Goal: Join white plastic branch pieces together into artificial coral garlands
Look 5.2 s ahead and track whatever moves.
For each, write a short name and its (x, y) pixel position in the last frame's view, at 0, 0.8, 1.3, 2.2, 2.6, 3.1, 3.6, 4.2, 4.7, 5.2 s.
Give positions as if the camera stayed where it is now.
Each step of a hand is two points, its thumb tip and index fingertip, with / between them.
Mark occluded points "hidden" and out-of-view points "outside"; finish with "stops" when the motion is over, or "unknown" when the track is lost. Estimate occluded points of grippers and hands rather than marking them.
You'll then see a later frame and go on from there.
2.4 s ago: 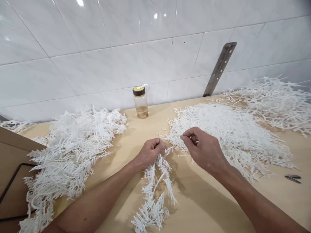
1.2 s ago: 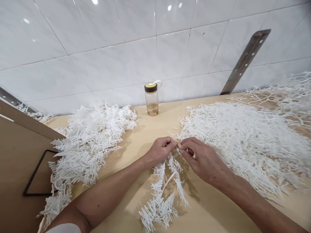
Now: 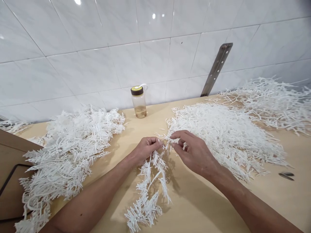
white plastic coral branch: (150, 184) (149, 185) (151, 180) (154, 177) (156, 175) (157, 178) (151, 176) (150, 177) (150, 175) (149, 174)
left hand: (167, 142)/(160, 149) (171, 145)/(161, 152) (162, 137)/(160, 145) (160, 137)/(162, 140) (166, 140)/(165, 139) (167, 150)/(167, 144) (166, 146)/(165, 147) (170, 152)/(165, 152) (169, 145)/(163, 151) (168, 145)/(162, 150)
right hand: (176, 143)/(172, 140) (171, 152)/(172, 159) (177, 140)/(176, 144) (172, 144)/(172, 146) (171, 142)/(172, 147) (173, 141)/(173, 144) (174, 141)/(172, 142) (174, 141)/(172, 142) (168, 150)/(167, 144) (170, 149)/(170, 149)

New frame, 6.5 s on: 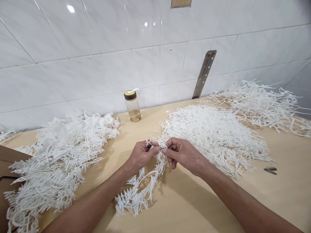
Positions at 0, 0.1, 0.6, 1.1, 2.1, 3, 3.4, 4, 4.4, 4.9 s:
left hand: (163, 147)/(159, 148) (163, 147)/(159, 149) (162, 146)/(160, 151) (166, 150)/(160, 156) (160, 144)/(156, 148) (164, 148)/(160, 153) (164, 149)/(159, 153) (161, 145)/(160, 148) stops
right hand: (163, 151)/(165, 152) (164, 151)/(166, 152) (165, 143)/(165, 149) (167, 145)/(166, 149) (176, 135)/(174, 134) (166, 145)/(164, 148) (182, 132)/(181, 136) (162, 147)/(161, 148) (164, 148)/(161, 149) (166, 145)/(163, 147)

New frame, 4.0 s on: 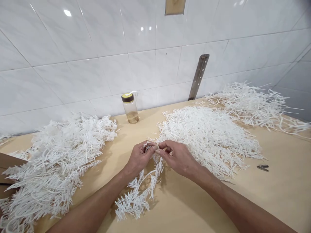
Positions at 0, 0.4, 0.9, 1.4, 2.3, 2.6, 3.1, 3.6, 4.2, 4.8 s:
white plastic coral branch: (142, 181) (143, 182) (145, 183) (146, 183) (141, 175) (140, 175) (141, 176) (139, 172) (139, 174) (138, 177)
left hand: (159, 146)/(158, 149) (158, 147)/(156, 149) (159, 145)/(157, 148) (162, 148)/(157, 152) (152, 141)/(149, 144) (153, 140)/(151, 145) (155, 141)/(153, 147) (156, 147)/(155, 147) (156, 146)/(154, 150) (157, 145)/(152, 152)
right hand: (160, 148)/(159, 149) (161, 149)/(159, 150) (164, 146)/(160, 148) (184, 129)/(182, 133) (164, 143)/(163, 147) (161, 145)/(158, 148) (158, 147)/(156, 151) (157, 143)/(159, 152) (156, 144)/(159, 153) (161, 144)/(159, 148)

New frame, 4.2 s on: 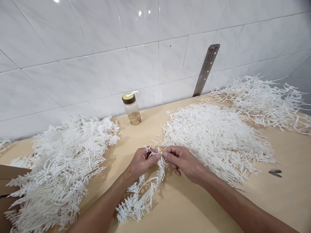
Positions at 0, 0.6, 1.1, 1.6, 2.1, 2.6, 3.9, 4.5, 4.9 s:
right hand: (163, 153)/(166, 161) (167, 151)/(165, 155) (166, 152)/(165, 151) (165, 155)/(163, 159) (185, 139)/(183, 139) (165, 154)/(163, 155) (165, 169)/(166, 172) (164, 158)/(162, 159) (163, 160)/(163, 164)

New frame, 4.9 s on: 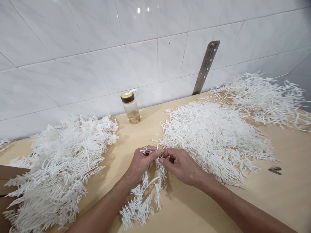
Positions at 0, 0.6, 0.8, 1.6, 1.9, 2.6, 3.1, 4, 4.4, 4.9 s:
white plastic coral branch: (146, 188) (146, 187) (147, 189) (155, 190) (150, 185) (154, 190) (155, 191) (154, 190) (154, 194) (159, 194)
left hand: (162, 151)/(159, 156) (159, 150)/(157, 155) (160, 150)/(158, 157) (165, 158)/(166, 162) (155, 143)/(156, 151) (160, 146)/(164, 152) (160, 147)/(159, 153) (165, 156)/(163, 156) (167, 158)/(164, 164) (163, 155)/(159, 157)
right hand: (162, 159)/(162, 163) (165, 157)/(164, 163) (168, 161)/(168, 166) (171, 154)/(170, 159) (178, 142)/(178, 147) (163, 157)/(161, 161) (163, 154)/(159, 156) (167, 154)/(169, 160) (168, 155)/(168, 158) (165, 155)/(164, 154)

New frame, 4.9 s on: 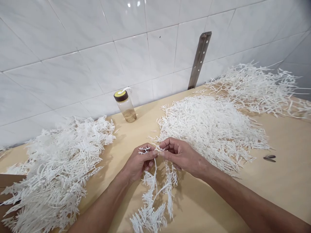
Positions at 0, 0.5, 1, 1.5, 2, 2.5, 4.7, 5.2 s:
white plastic coral branch: (156, 191) (160, 193) (164, 193) (163, 190) (162, 191) (162, 190) (155, 165) (158, 184)
left hand: (159, 152)/(155, 154) (162, 155)/(159, 161) (162, 152)/(158, 161) (158, 147)/(155, 156) (158, 148)/(154, 155) (157, 148)/(153, 156) (153, 146)/(151, 156) (154, 145)/(152, 155)
right hand: (160, 152)/(160, 150) (161, 148)/(162, 147) (160, 152)/(160, 148) (162, 150)/(161, 144) (165, 149)/(163, 141) (165, 148)/(162, 149) unknown

